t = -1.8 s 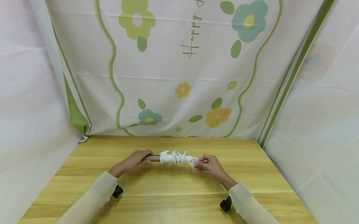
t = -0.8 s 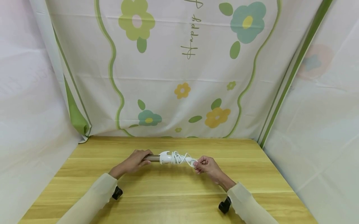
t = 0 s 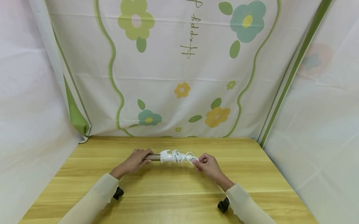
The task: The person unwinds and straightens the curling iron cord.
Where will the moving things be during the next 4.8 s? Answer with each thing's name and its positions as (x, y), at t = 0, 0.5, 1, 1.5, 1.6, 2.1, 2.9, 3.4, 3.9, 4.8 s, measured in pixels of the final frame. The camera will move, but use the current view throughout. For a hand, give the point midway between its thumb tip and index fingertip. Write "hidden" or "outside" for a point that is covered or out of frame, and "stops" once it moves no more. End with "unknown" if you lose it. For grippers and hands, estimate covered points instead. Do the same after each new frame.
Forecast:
right hand: (196, 163) (196, 161) (196, 163) (195, 165) (195, 166) (195, 161) (191, 156) (190, 154) (189, 157) (192, 162)

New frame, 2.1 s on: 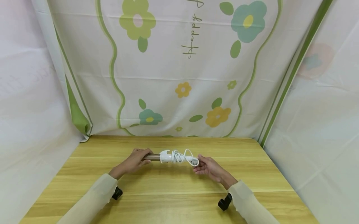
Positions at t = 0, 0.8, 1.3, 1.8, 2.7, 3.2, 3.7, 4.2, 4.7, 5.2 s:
white curling iron with cord: (166, 157) (168, 160) (168, 159) (168, 161) (167, 161) (168, 162) (166, 162) (162, 157) (161, 152) (162, 157)
right hand: (196, 161) (192, 156) (191, 153) (190, 156) (192, 161) (192, 158) (194, 154) (198, 156) (200, 167) (204, 154)

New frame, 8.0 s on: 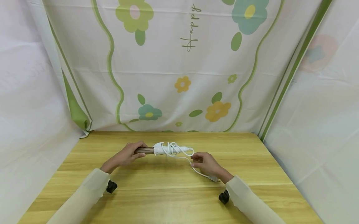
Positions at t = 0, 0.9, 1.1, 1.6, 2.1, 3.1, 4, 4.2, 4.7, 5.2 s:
white curling iron with cord: (160, 149) (159, 150) (159, 150) (159, 150) (158, 148) (159, 151) (156, 149) (155, 147) (153, 145) (152, 143)
left hand: (146, 153) (145, 154) (145, 154) (144, 154) (144, 152) (145, 155) (141, 153) (140, 152) (139, 151) (137, 149)
right hand: (191, 162) (186, 159) (189, 152) (195, 144) (198, 159) (200, 143) (210, 137) (212, 139) (217, 144) (219, 151)

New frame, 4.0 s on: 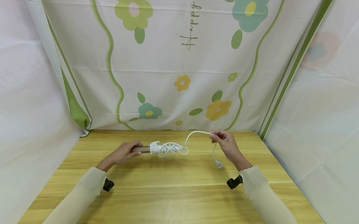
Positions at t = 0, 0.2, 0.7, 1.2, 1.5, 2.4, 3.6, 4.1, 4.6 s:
right hand: (210, 136) (212, 138) (217, 143) (219, 150) (221, 153) (216, 155) (172, 161) (174, 165) (181, 157)

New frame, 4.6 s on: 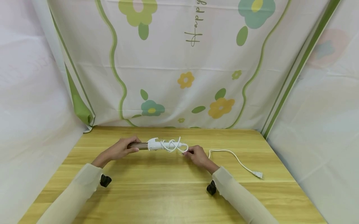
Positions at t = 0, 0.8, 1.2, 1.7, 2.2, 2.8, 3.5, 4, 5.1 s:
white curling iron with cord: (154, 145) (152, 144) (153, 142) (154, 141) (154, 146) (153, 145) (148, 140) stops
left hand: (139, 148) (137, 148) (137, 146) (138, 145) (138, 149) (137, 149) (132, 144) stops
right hand: (184, 155) (190, 147) (192, 160) (194, 160) (197, 141) (200, 139) (196, 155) (194, 161) (182, 157)

